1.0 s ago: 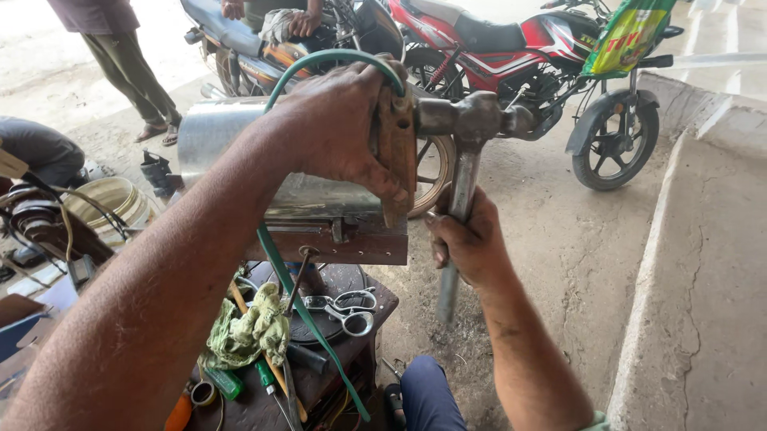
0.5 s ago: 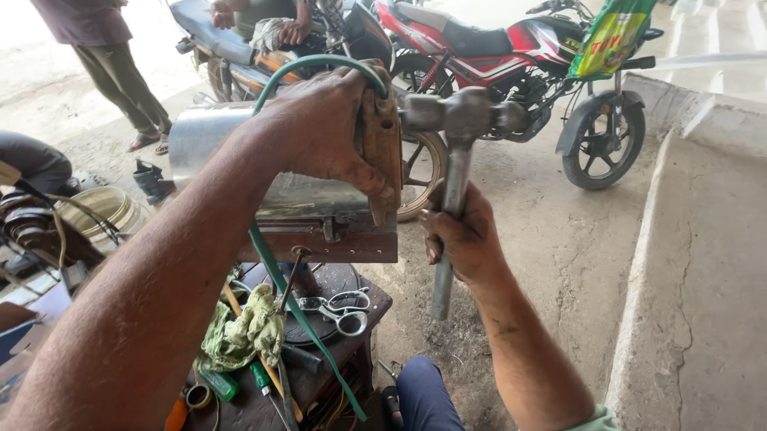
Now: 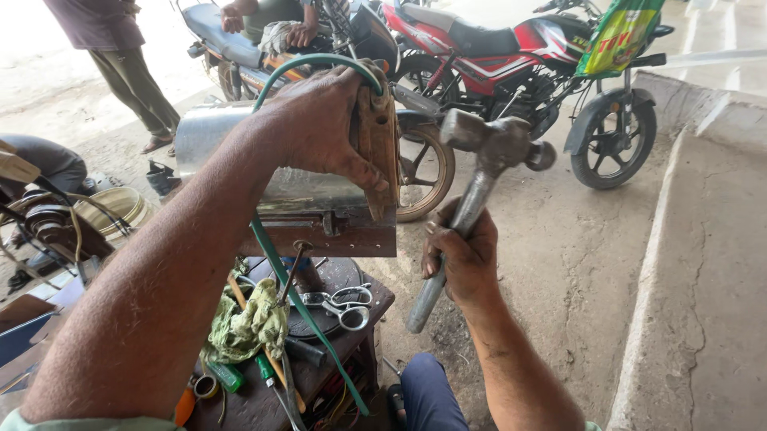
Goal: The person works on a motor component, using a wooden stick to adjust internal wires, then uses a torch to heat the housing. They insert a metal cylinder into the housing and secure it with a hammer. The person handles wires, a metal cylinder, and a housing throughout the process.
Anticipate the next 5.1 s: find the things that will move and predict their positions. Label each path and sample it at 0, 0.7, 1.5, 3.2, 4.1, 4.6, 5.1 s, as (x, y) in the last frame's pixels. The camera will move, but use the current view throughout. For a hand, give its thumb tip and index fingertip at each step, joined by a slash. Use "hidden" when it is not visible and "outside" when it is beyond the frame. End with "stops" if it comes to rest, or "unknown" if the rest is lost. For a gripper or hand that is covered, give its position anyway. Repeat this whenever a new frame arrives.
ball-peen hammer with steel handle: (475, 198) (453, 198) (446, 229) (464, 264) (351, 297) (336, 285) (321, 304)
left hand: (373, 191)/(368, 79) (364, 193)/(357, 93) (361, 194)/(363, 87) (374, 188)/(375, 106) unknown
right hand: (434, 230)/(441, 220) (433, 231)/(437, 218) (423, 261)/(429, 252) (440, 284)/(448, 278) (345, 307)/(330, 292) (333, 298)/(326, 285) (386, 256)/(403, 227)

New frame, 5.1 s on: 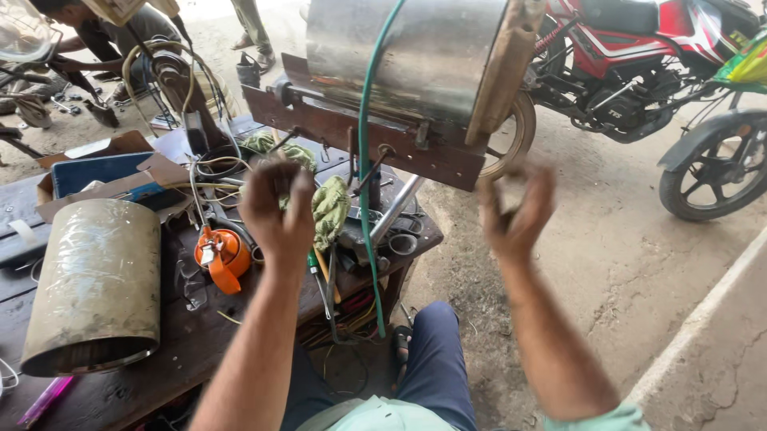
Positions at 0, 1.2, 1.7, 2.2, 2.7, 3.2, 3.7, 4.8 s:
steel motor housing with rusty end cap and green cable: (417, 57) (429, 54) (432, 56) (430, 58) (417, 71) (411, 75) (422, 69) (419, 89)
left hand: (316, 169)/(306, 163) outside outside (371, 3)/outside (340, 86)/(299, 43) (369, 75)/(329, 17) (411, 117)/(422, 24) (328, 51)/(338, 57)
right hand: (470, 186)/(495, 164) (546, 70)/outside (540, 54)/outside (557, 48)/(537, 7) (569, 47)/(506, 33) (540, 52)/(483, 64) (583, 55)/(554, 51) (553, 41)/(485, 61)

